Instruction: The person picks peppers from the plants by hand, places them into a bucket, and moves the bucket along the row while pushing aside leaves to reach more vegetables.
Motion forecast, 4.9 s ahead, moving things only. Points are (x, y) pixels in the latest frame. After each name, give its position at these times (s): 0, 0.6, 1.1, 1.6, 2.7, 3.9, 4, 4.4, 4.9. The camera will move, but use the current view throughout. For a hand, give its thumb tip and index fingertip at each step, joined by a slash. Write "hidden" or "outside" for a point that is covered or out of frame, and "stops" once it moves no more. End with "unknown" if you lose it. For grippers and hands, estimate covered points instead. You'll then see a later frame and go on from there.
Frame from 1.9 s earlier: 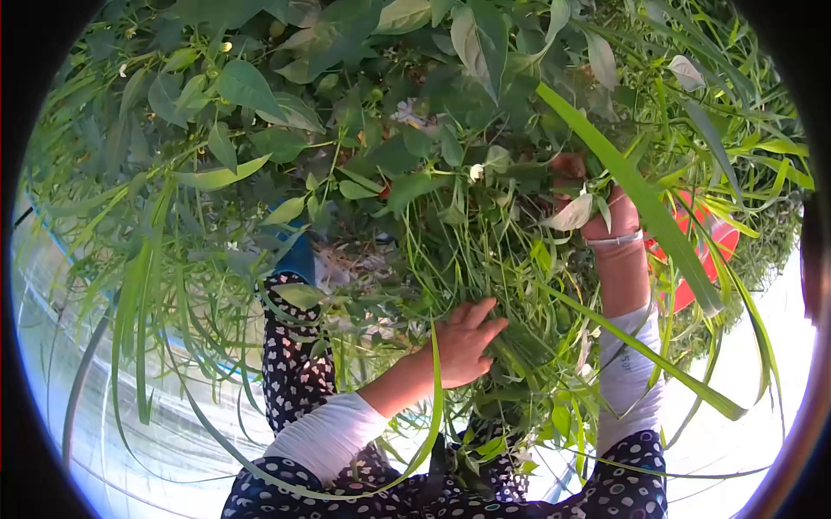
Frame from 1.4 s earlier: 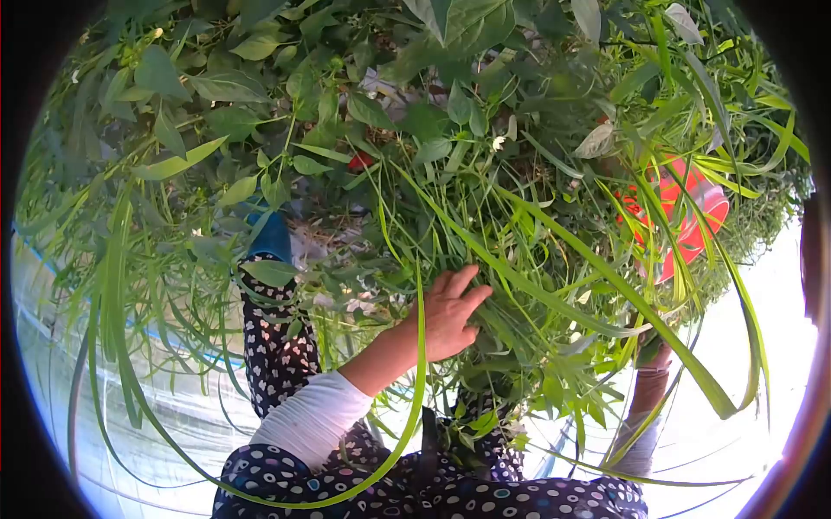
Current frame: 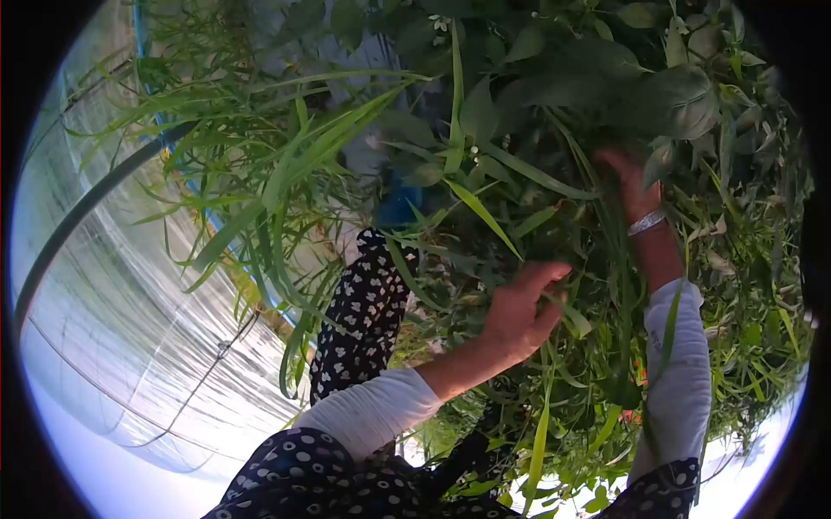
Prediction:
leafy pepper plant: (513, 169) (513, 169) (513, 169) (513, 169) (511, 187) (483, 232) (488, 224) (514, 206) (511, 204)
left hand: (560, 300)/(563, 269) (571, 319)/(571, 270) (573, 296)/(570, 249) (581, 274)/(571, 229) (562, 261)/(558, 199) (552, 309)/(558, 247) (543, 295)/(538, 219) (555, 312)/(550, 237) (563, 315)/(554, 238)
right hand: (615, 166)/(603, 153) (388, 153)/(303, 79) (685, 135)/(703, 95) (625, 231)/(637, 192) (562, 169)/(549, 135) (532, 202)/(514, 180) (543, 203)/(525, 178) (489, 52)/(459, 33) (489, 42)/(486, 2)

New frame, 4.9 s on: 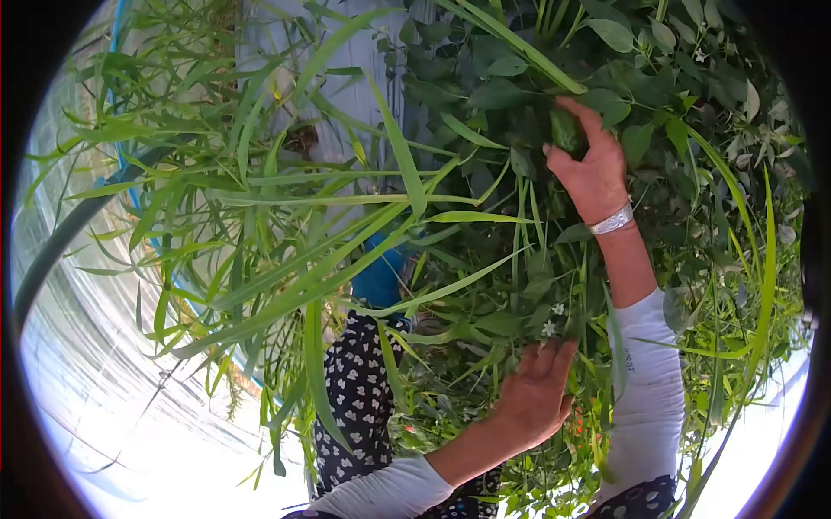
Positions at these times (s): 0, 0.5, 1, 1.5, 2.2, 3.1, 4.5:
dark green peppers: (565, 130) (590, 227) (584, 230) (578, 233) (537, 142) hidden (555, 195)
leafy pepper plant: (535, 311) (535, 315) (527, 331) (515, 271) (542, 302) (526, 327) (506, 259)
left hand: (566, 397)/(566, 340) (571, 397)/(568, 340) (573, 394)/(570, 343) (562, 341)/(536, 298) (568, 375)/(582, 338) (557, 368)/(564, 349) (532, 330)/(515, 300)
right hand: (548, 149)/(559, 104) (575, 235)/(583, 183) (491, 74)/(491, 52) (573, 244)/(551, 219) (527, 159)/(501, 113) (484, 255)/(476, 236) (547, 256)/(539, 234)

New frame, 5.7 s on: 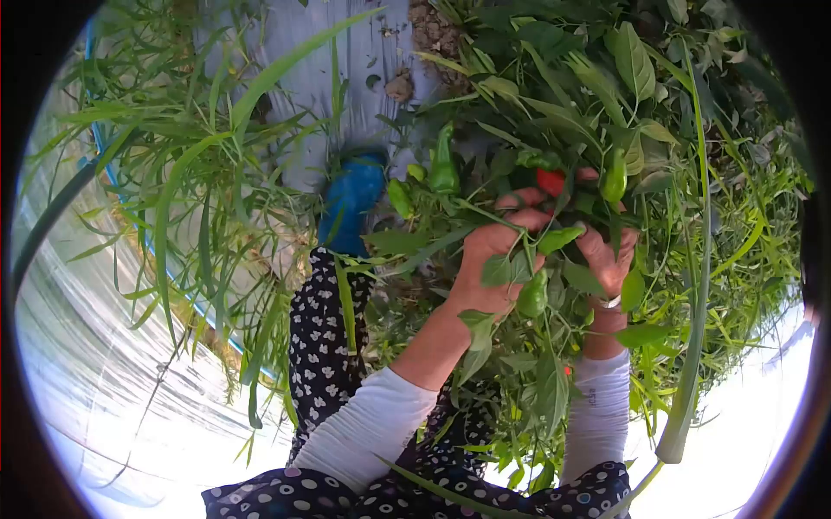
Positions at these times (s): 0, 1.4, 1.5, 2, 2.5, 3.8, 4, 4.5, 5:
dark green peppers: hidden (597, 366) (555, 319) (543, 387) hidden (559, 327) (555, 280) (564, 328) (554, 244)
leafy pepper plant: (526, 227) (534, 262) (527, 255) (526, 261) (537, 263) (495, 238) (498, 233) (500, 245) (464, 228)
left hand: (551, 256)/(557, 232) (530, 280)/(538, 261) (518, 276)/(532, 261) (520, 282)/(532, 259) (540, 306)/(543, 271) (489, 263)/(491, 255) (501, 269)/(510, 257) (505, 289)/(517, 271) (487, 292)/(489, 273)
right hand: (569, 227)/(583, 183) (567, 367)/(573, 346) (545, 322)/(555, 309) (529, 387)/(524, 380) (502, 311)/(506, 300) (526, 339)/(529, 327) (541, 281)/(544, 267) (542, 329)/(550, 311) (543, 259)/(561, 227)

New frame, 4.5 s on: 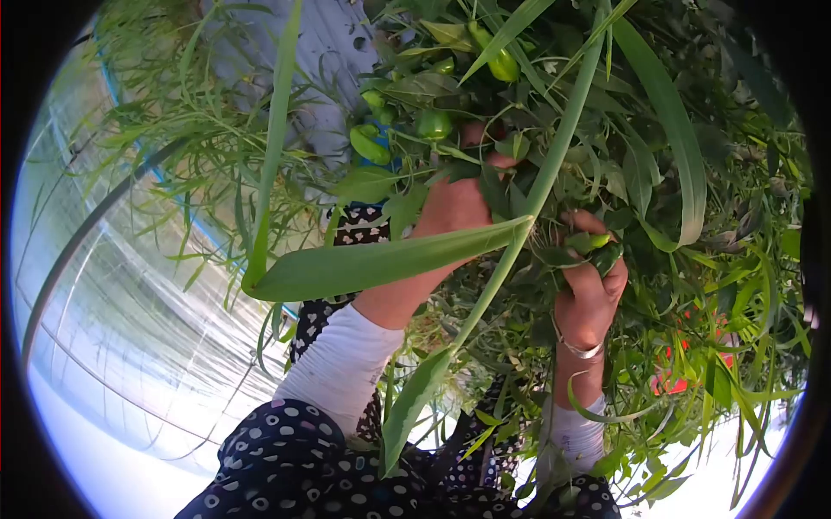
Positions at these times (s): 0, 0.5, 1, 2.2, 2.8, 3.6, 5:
dark green peppers: (599, 252) (501, 94) (581, 97) hidden hidden hidden hidden
leafy pepper plant: (480, 143) (442, 138) (462, 148) (531, 145) (436, 139) (386, 177) (488, 227)
left hand: (507, 204)/(517, 175) (496, 217)/(494, 191) (506, 205)/(510, 181) (524, 164)/(500, 157) (497, 189)/(483, 187) (379, 189)/(397, 168) (505, 261)/(507, 233)
right hand: (562, 254)/(569, 223) (491, 119)/(502, 69) (523, 106)/(531, 70) (705, 454)/(701, 448) (441, 135)/(446, 80) (431, 234)/(431, 195) (504, 274)/(506, 245)

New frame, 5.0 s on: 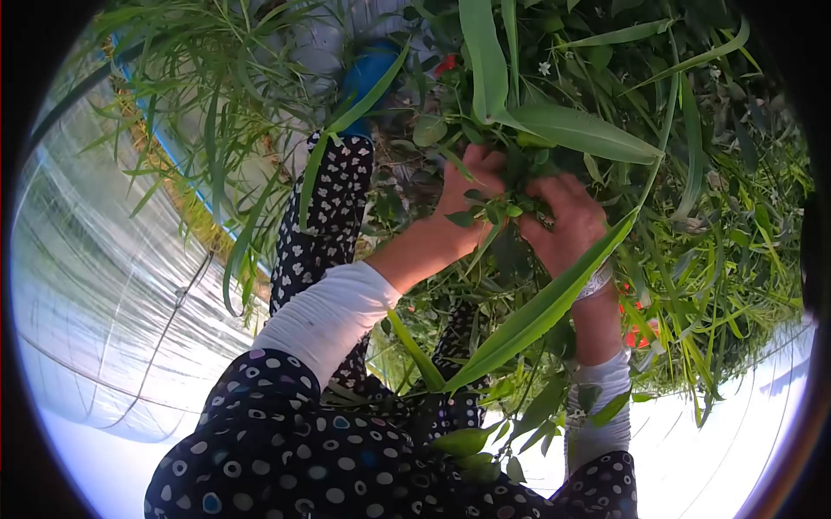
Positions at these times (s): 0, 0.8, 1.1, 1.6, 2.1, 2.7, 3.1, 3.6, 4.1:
handful of peppers: hidden (517, 163) (490, 164) (537, 225) (575, 199) (566, 200) (561, 200) (557, 234) (593, 208)
leafy pepper plant: (504, 175) (483, 152) (477, 164) (501, 206) (528, 180) (533, 184) (521, 164) (505, 164) (502, 182)
left hand: (514, 208)/(520, 184) (504, 212)/(516, 193) (500, 216)/(508, 202) (496, 243)/(502, 213) (529, 220)/(513, 215) (523, 195)/(522, 183) (534, 211)/(531, 191) (524, 198)/(523, 189) (509, 232)/(498, 224)
right hand: (528, 216)/(537, 193) (500, 178)/(506, 149) (487, 176)/(485, 152) (533, 249)/(517, 214) (585, 199)/(571, 178) (656, 191)/(635, 171) (543, 207)/(543, 181) (573, 243)/(562, 218) (557, 207)/(563, 190)

